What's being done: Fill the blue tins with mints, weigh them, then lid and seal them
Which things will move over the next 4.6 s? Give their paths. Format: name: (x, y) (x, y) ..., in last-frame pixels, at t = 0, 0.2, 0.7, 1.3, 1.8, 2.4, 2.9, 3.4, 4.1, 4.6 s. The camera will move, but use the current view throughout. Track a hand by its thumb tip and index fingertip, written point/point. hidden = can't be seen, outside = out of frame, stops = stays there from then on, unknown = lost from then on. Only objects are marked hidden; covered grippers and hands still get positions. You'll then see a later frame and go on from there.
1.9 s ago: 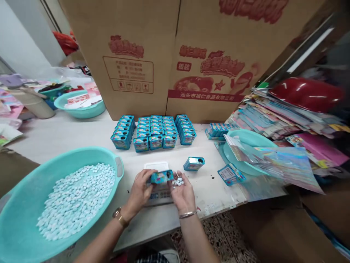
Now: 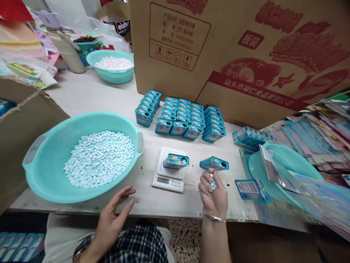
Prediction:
blue mint tin: (176, 161) (176, 161) (176, 161) (185, 168) (186, 168) (176, 160) (176, 161) (176, 161) (185, 168) (190, 168)
handful of mints: (213, 183) (210, 172) (212, 172) (198, 177) (193, 174) (203, 178) (210, 184) (208, 180) (197, 178) (195, 174)
left hand: (132, 201)/(130, 188) (138, 194)/(138, 181) (151, 186)/(151, 170) (180, 169)/(185, 160) (176, 169)/(188, 161) (176, 167)/(174, 151) (130, 193)/(132, 178) (138, 195)/(139, 179) (182, 169)/(188, 160) (180, 169)/(196, 165)
right hand: (212, 171)/(212, 171) (211, 159)/(212, 160) (213, 160)/(213, 160) (201, 166)/(202, 166) (196, 164)/(196, 163) (202, 169)/(205, 167) (210, 175)/(211, 173) (207, 170)/(207, 166) (198, 167)/(200, 166) (197, 165)/(197, 163)

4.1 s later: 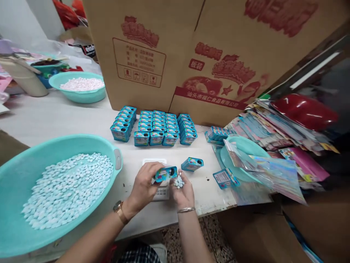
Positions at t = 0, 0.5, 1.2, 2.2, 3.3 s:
blue mint tin: (166, 174) (171, 173) (170, 175) (158, 169) (174, 173)
handful of mints: (179, 181) (176, 178) (175, 179) (194, 188) (207, 202)
left hand: (162, 175)/(166, 166) (160, 176)/(173, 169) (158, 177)/(170, 169) (158, 174)/(150, 152) (168, 175)/(172, 168)
right hand: (179, 170)/(179, 169) (177, 169)/(177, 167) (177, 168)/(176, 167) (194, 178)/(195, 178) (207, 191)/(209, 190)

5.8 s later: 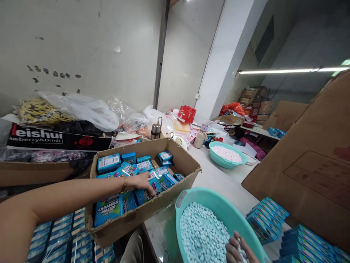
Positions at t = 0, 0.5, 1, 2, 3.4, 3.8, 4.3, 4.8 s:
blue mint tin: hidden (185, 210) (216, 234) (224, 246) (190, 205) (214, 225) (216, 258) (217, 244)
blue mint tin: hidden (173, 248) (195, 248) outside (179, 214) (210, 242) (203, 262) (212, 255)
left hand: (154, 194)/(153, 179) (170, 246)/(175, 205) (192, 230)/(196, 223) outside/(208, 227) (183, 206)/(177, 198) (211, 249)/(209, 215) outside/(215, 262) outside/(216, 236)

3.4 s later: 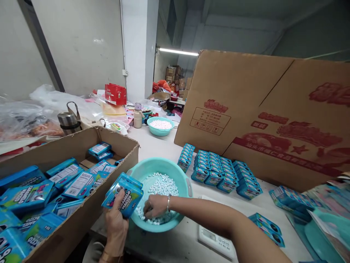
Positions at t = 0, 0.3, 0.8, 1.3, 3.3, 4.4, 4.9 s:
blue mint tin: (131, 183) (152, 184) (161, 202) (161, 193) (157, 182) (162, 196) (154, 178)
blue mint tin: (122, 197) (151, 197) (153, 213) (159, 203) (157, 190) (160, 206) (156, 187)
left hand: (123, 188)/(118, 185) (152, 201)/(148, 179) (155, 222)/(162, 205) (160, 209)/(159, 189) (161, 193)/(156, 177) (155, 212)/(162, 195) (159, 191)/(152, 174)
right hand: (145, 218)/(144, 216) (163, 200)/(162, 197) (160, 189)/(164, 182) (162, 176)/(163, 183) (163, 167)/(161, 169) (161, 181)/(161, 185) (161, 166)/(158, 171)

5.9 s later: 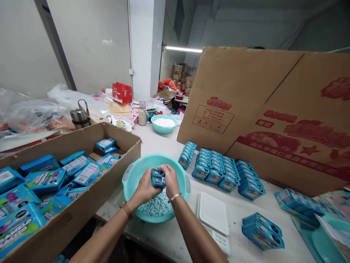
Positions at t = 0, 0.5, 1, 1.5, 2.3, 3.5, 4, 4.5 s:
blue mint tin: (152, 174) (148, 178) (145, 175) (150, 176) (158, 178) (149, 186) (148, 189) (144, 174)
blue mint tin: (152, 182) (147, 188) (144, 185) (150, 186) (159, 186) (143, 195) (142, 203) (145, 187)
right hand: (163, 166)/(159, 170) (158, 186)/(156, 177) (148, 212)/(148, 202) (168, 169)/(167, 173) (172, 163)/(171, 163) (157, 208)/(154, 198) unknown

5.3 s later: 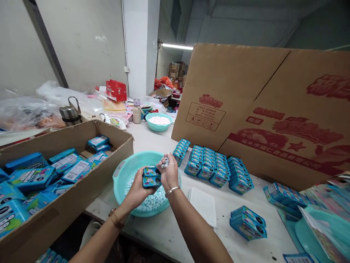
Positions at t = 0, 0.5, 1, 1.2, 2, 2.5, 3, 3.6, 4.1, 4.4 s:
blue mint tin: (164, 176) (184, 181) (210, 193) (210, 197) (210, 197) (210, 197) (215, 195) stops
blue mint tin: (165, 187) (188, 192) (213, 198) (204, 200) (183, 206) (183, 206) (183, 206) (183, 206) (183, 206) hidden
handful of mints: (165, 162) (222, 176) (249, 209) (253, 214) (248, 207) (241, 192) (227, 188) (265, 216) (256, 218) (253, 219)
right hand: (170, 152)/(166, 156) (221, 169)/(223, 173) (251, 206)/(250, 208) (253, 208)/(254, 210) (249, 204)/(251, 207) (243, 186)/(243, 188) (233, 179)/(230, 181) (265, 212)/(267, 215) (255, 213)/(256, 216) (253, 214)/(254, 217)

